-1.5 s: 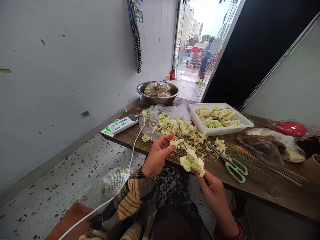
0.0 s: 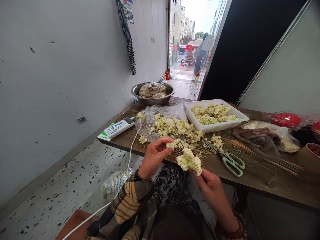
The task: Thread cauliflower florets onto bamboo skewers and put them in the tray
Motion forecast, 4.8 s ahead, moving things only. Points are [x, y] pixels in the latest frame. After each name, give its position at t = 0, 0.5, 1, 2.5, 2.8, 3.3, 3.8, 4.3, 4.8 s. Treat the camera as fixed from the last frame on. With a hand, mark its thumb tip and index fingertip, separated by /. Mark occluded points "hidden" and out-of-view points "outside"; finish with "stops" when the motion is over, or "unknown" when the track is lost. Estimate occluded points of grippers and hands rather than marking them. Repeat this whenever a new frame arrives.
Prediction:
bamboo skewer loaded with cauliflower: [190, 161] [190, 164] [189, 164] [188, 159] [188, 153] [182, 157] [183, 155] [188, 155] [191, 154]
small cauliflower floret with green stem: [173, 144] [172, 148] [173, 148] [181, 150] hidden hidden hidden hidden hidden
left hand: [174, 149]/[173, 143] [175, 152]/[176, 148] [175, 153]/[176, 149] [184, 150]/[185, 151] [185, 145]/[184, 144] [178, 148]/[177, 152] [167, 140]/[170, 133] [168, 141]/[172, 137] [179, 145]/[182, 144]
right hand: [194, 172]/[195, 183] [194, 174]/[190, 179] [193, 174]/[187, 178] [191, 166]/[186, 171] [192, 161]/[188, 167] [186, 165]/[185, 175] [197, 165]/[190, 160] [200, 165]/[194, 163] [200, 165]/[194, 162]

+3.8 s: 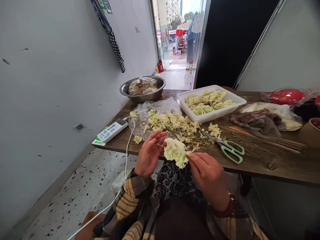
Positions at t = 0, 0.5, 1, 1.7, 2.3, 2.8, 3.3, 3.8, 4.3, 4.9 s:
bamboo skewer loaded with cauliflower: [176, 152] [184, 152] [187, 152] [185, 156] [185, 153] [199, 136] [196, 135] stops
small round cauliflower floret: [138, 139] [138, 139] [138, 139] [138, 139] [138, 139] [138, 139] [138, 139] [138, 139] [137, 141] [146, 132]
small slender cauliflower floret: [146, 128] [146, 128] [146, 128] [146, 128] [146, 128] [146, 128] [143, 129] [140, 122] [139, 126] [139, 126]
left hand: [157, 139]/[161, 131] [159, 140]/[163, 135] [169, 143]/[174, 142] [183, 144]/[181, 151] [180, 145]/[182, 142] [143, 135]/[145, 134] [143, 129]/[144, 128] [141, 123]/[141, 120] [137, 142]/[138, 137] [144, 130]/[146, 128]
right hand: [191, 161]/[184, 156] [195, 161]/[188, 159] [195, 160]/[189, 158] [191, 162]/[191, 167] [196, 160]/[196, 163] [206, 146]/[209, 152] [206, 147]/[208, 152] stops

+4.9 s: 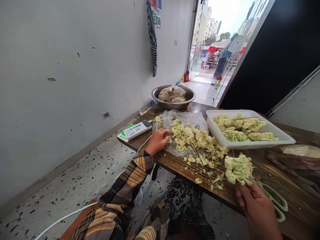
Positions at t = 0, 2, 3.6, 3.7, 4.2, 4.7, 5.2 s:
bamboo skewer loaded with cauliflower: [239, 169] [237, 166] [227, 167] stops
long-stemmed cauliflower floret: hidden [179, 116] [195, 149] [198, 151] [198, 159] [195, 163] [195, 162]
green-handled scissors: [269, 195] [269, 195] [305, 220] [307, 225] [212, 199] [206, 190] [206, 184]
left hand: [169, 137]/[171, 135] [180, 118]/[180, 114] [196, 150]/[193, 147] [198, 152]/[195, 149] [199, 162]/[194, 158] [199, 165]/[196, 163] [195, 162]/[192, 160]
right hand: [236, 182]/[237, 187] [236, 181]/[236, 187] [309, 229]/[304, 207] [298, 235]/[292, 206] [208, 212]/[211, 183] [201, 199]/[205, 176] [204, 188]/[204, 174]

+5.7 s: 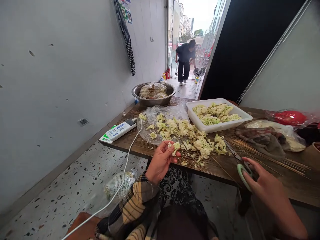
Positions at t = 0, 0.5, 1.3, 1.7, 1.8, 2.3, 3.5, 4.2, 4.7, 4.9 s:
bamboo skewer loaded with cauliflower: [203, 147] [203, 147] [204, 149] [197, 148] stops
long-stemmed cauliflower floret: [174, 147] [178, 145] [179, 137] [183, 130] stops
green-handled scissors: [242, 167] [233, 154] [245, 163] stops
left hand: [175, 146]/[173, 145] [175, 142]/[178, 142] [182, 141]/[179, 132] [187, 133]/[184, 127] [187, 132]/[185, 126] [184, 130]/[184, 127] [185, 133]/[184, 131] stops
right hand: [240, 170]/[241, 159] [231, 163]/[226, 157] [211, 162]/[211, 167] [204, 159]/[204, 164] [205, 158]/[203, 162] [203, 157]/[200, 157] stops

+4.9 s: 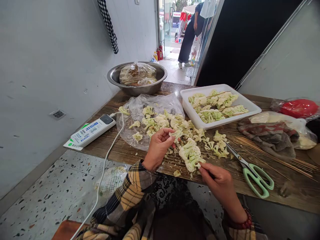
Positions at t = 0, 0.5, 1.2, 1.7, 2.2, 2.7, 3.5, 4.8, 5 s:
left hand: [176, 137]/[175, 133] [177, 138]/[174, 135] [178, 140]/[176, 136] [180, 140]/[176, 137] [175, 138]/[173, 136] [177, 140]/[175, 138] [178, 140]/[176, 141] stops

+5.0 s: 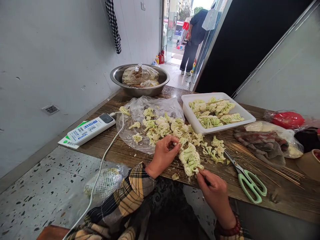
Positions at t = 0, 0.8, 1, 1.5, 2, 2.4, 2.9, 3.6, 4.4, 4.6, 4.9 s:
bamboo skewer loaded with cauliflower: [190, 160] [190, 158] [194, 157] [203, 160] [209, 158] [210, 156] [212, 157] [214, 157] [215, 163] [215, 162] [212, 162]
left hand: [180, 144]/[178, 146] [185, 142]/[185, 144] [191, 141]/[189, 146] [208, 149]/[201, 153] [210, 145]/[206, 142] [219, 164]/[210, 149] [221, 158]/[207, 140] [223, 156]/[208, 140] [223, 152]/[213, 149] [222, 149]/[214, 145] [216, 147]/[208, 148]
right hand: [199, 174]/[194, 172] [198, 172]/[195, 175] [201, 172]/[197, 175] [207, 175]/[202, 178] [210, 174]/[206, 178] [212, 174]/[205, 172] [215, 174]/[205, 172] [217, 173]/[214, 184] stops

